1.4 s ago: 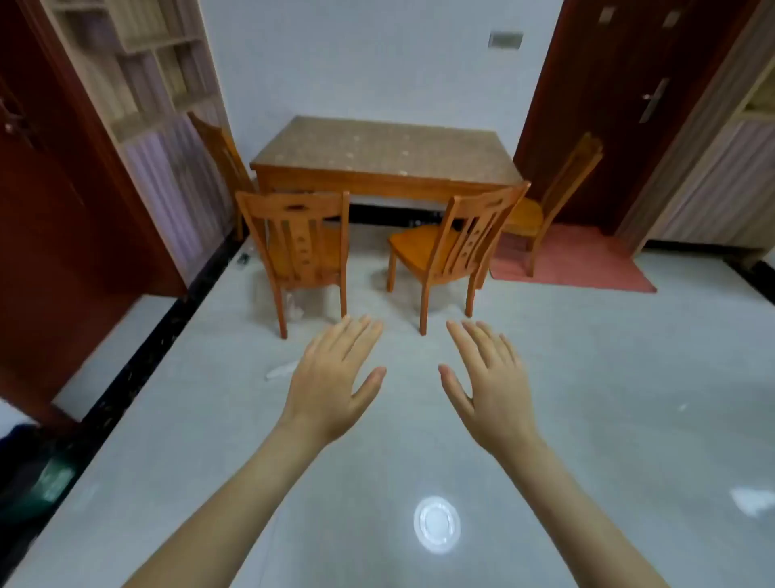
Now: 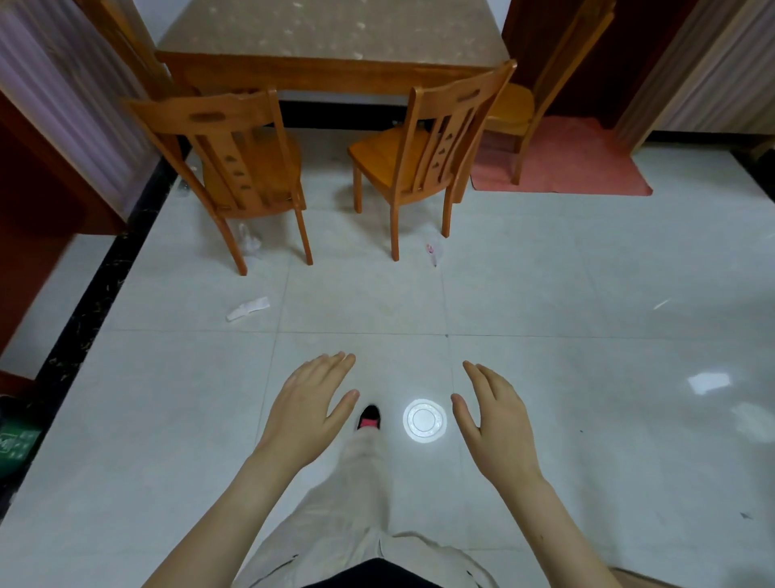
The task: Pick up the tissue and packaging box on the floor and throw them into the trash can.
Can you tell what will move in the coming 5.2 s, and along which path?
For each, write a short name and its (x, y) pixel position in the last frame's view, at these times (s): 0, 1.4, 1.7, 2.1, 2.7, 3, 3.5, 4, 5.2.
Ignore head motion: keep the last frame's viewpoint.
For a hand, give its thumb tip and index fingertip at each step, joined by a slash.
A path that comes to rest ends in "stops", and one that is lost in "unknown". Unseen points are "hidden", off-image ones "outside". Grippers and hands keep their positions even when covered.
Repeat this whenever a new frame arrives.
white tissue: (248, 309) (248, 309) (248, 309) (248, 309) (248, 309) (248, 309) (248, 309) (248, 309) (287, 248)
clear packaging box with purple label: (434, 251) (434, 251) (434, 251) (434, 251) (406, 270) (376, 266) (331, 272) (310, 282) (321, 223)
left hand: (353, 391)/(351, 356) (398, 224)/(395, 219) (396, 250)/(394, 247) (395, 257)/(393, 253) (382, 264)/(380, 260) (356, 270)/(352, 264) (300, 289)/(291, 284) (270, 303)/(258, 300) (288, 244)/(283, 237)
right hand: (458, 397)/(468, 366) (433, 228)/(437, 221) (430, 255)/(436, 245) (430, 250)/(437, 240) (406, 270)/(410, 262) (376, 264)/(375, 257) (331, 268)/(327, 262) (309, 280)/(308, 275) (322, 225)/(324, 216)

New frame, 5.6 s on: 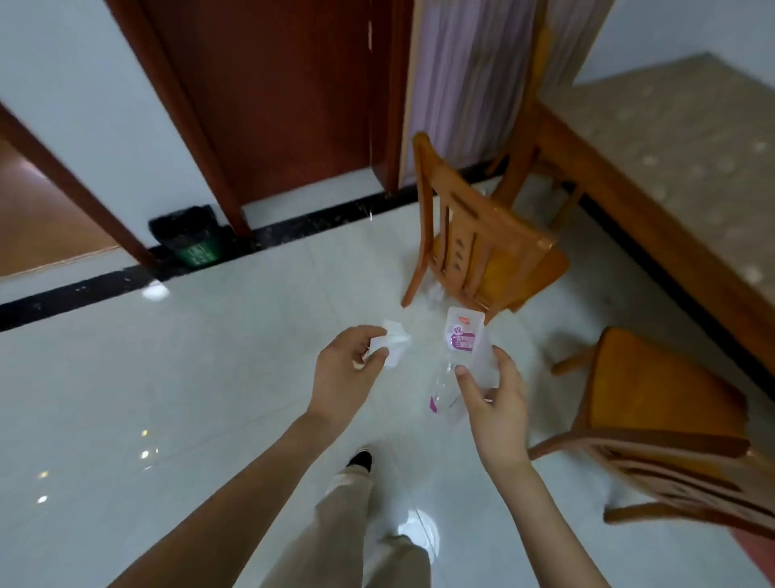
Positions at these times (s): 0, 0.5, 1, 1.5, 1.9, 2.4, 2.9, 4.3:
white tissue: (389, 344) (202, 444) outside outside (26, 161) (75, 148) (135, 187) (171, 228)
clear packaging box with purple label: (461, 361) (317, 411) (60, 327) (97, 212) (95, 114) (120, 119) (163, 169) (176, 213)
left hand: (383, 354)/(391, 340) (206, 458)/(200, 449) outside outside (6, 160)/(2, 147) (60, 145)/(61, 139) (128, 187)/(127, 183) (171, 240)/(164, 236)
right hand: (462, 368)/(484, 346) (320, 412)/(341, 371) (69, 331)/(97, 290) (99, 211)/(128, 192) (97, 117)/(117, 106) (121, 122)/(138, 115) (163, 170)/(173, 165) (179, 218)/(179, 207)

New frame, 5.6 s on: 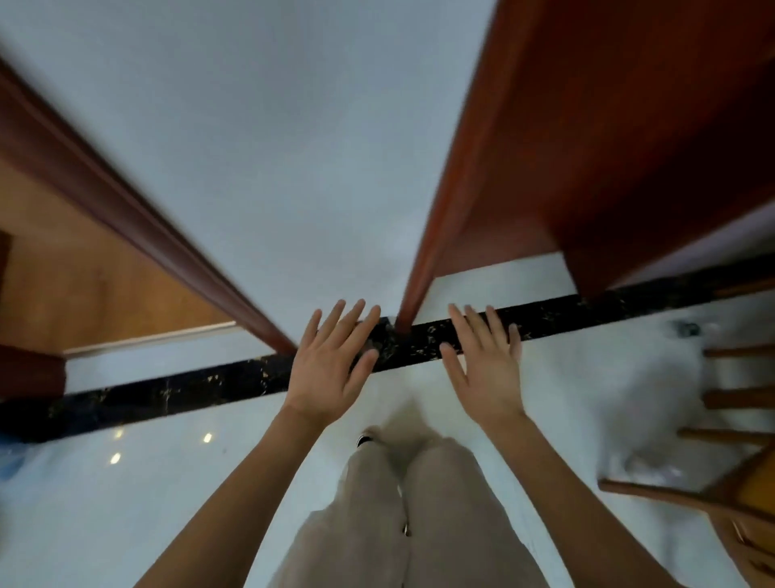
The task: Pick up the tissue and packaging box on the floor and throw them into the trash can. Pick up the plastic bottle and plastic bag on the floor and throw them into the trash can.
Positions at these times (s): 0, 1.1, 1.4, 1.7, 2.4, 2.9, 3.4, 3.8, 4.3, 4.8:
crumpled translucent plastic bag: (651, 468) (651, 468) (651, 468) (651, 468) (651, 468) (651, 468) (651, 468) (651, 468) (643, 456) (686, 392)
left hand: (371, 347)/(375, 307) outside outside outside outside outside outside (680, 406)/(684, 413) (657, 404)/(659, 408) (681, 355)/(688, 357)
right hand: (448, 342)/(455, 309) outside outside outside outside outside (760, 427)/(769, 444) (654, 446)/(671, 468) (626, 439)/(639, 449) (669, 383)/(689, 391)

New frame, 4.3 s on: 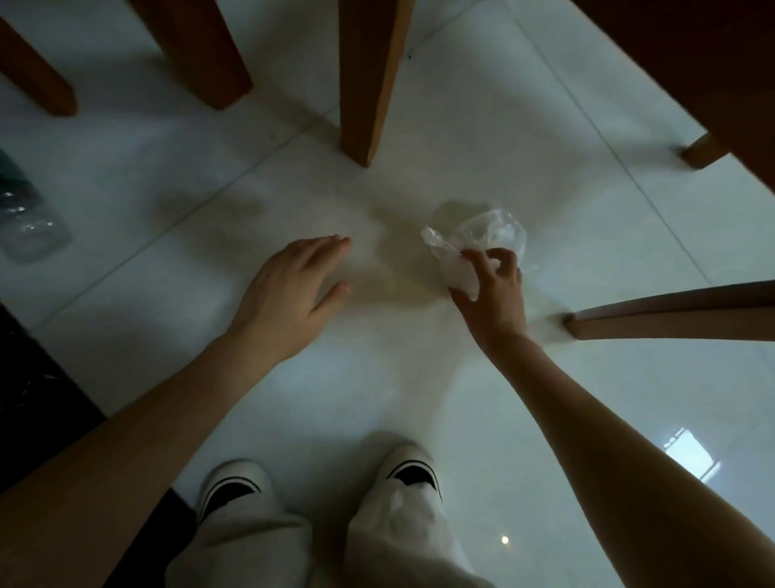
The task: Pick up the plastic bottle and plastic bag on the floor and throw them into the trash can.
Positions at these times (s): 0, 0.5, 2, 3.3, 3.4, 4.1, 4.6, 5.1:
crumpled translucent plastic bag: (478, 247) (284, 255) hidden hidden hidden hidden hidden hidden
left hand: (348, 282)/(344, 247) (79, 347)/(74, 277) unknown
right hand: (452, 292)/(462, 255) (270, 328)/(268, 245) unknown

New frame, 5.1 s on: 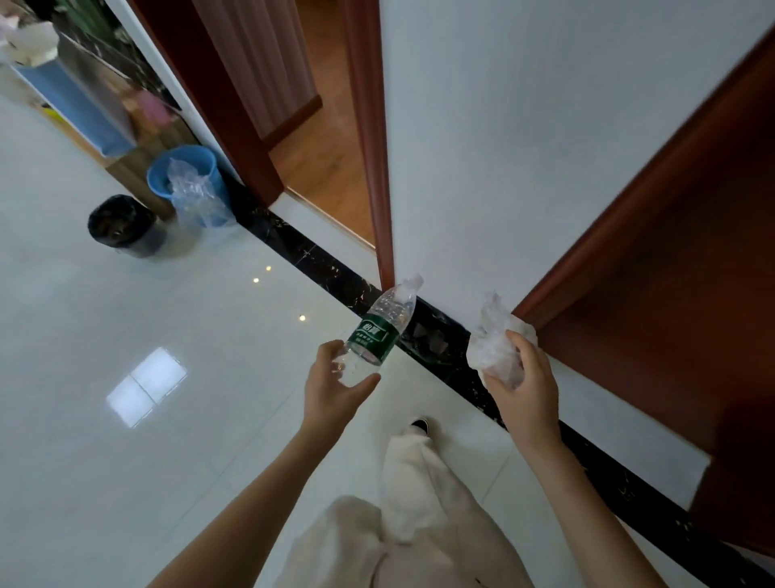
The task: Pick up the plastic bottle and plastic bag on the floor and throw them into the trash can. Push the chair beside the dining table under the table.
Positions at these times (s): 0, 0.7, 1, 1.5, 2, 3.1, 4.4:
crumpled translucent plastic bag: (498, 343) (461, 320) (452, 332) (447, 339) (448, 329) (433, 329) (434, 345)
plastic bottle with green label: (377, 332) (403, 302) (411, 318) (421, 320) (422, 313) (422, 313) hidden
left hand: (378, 377)/(346, 346) (392, 333)/(379, 311) (402, 338)/(393, 321) (416, 337)/(410, 319) (416, 331)/(411, 312) (406, 336)/(407, 323) (495, 452)/(536, 440)
right hand: (483, 373)/(503, 334) (450, 339)/(470, 324) (444, 346)/(460, 336) (441, 354)/(455, 343) (442, 343)/(456, 332) (428, 343)/(438, 330) outside

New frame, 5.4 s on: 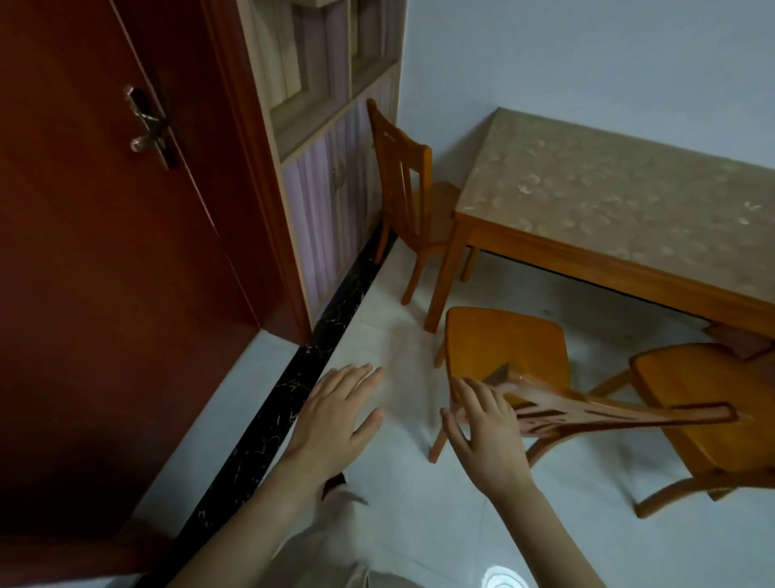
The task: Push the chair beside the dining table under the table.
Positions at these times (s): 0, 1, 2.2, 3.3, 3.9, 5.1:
wooden dining chair: (414, 200) (414, 200) (415, 183) (421, 183) (425, 179) (428, 173)
left hand: (379, 408)/(380, 372) (390, 132)/(391, 122) (397, 128)/(379, 121) (397, 124)/(384, 115) (396, 114)/(388, 105) (403, 108)/(397, 99)
right hand: (445, 406)/(453, 379) (425, 155)/(434, 144) (407, 148)/(406, 140) (401, 140)/(405, 139) (397, 131)/(403, 133) (395, 126)/(405, 113)

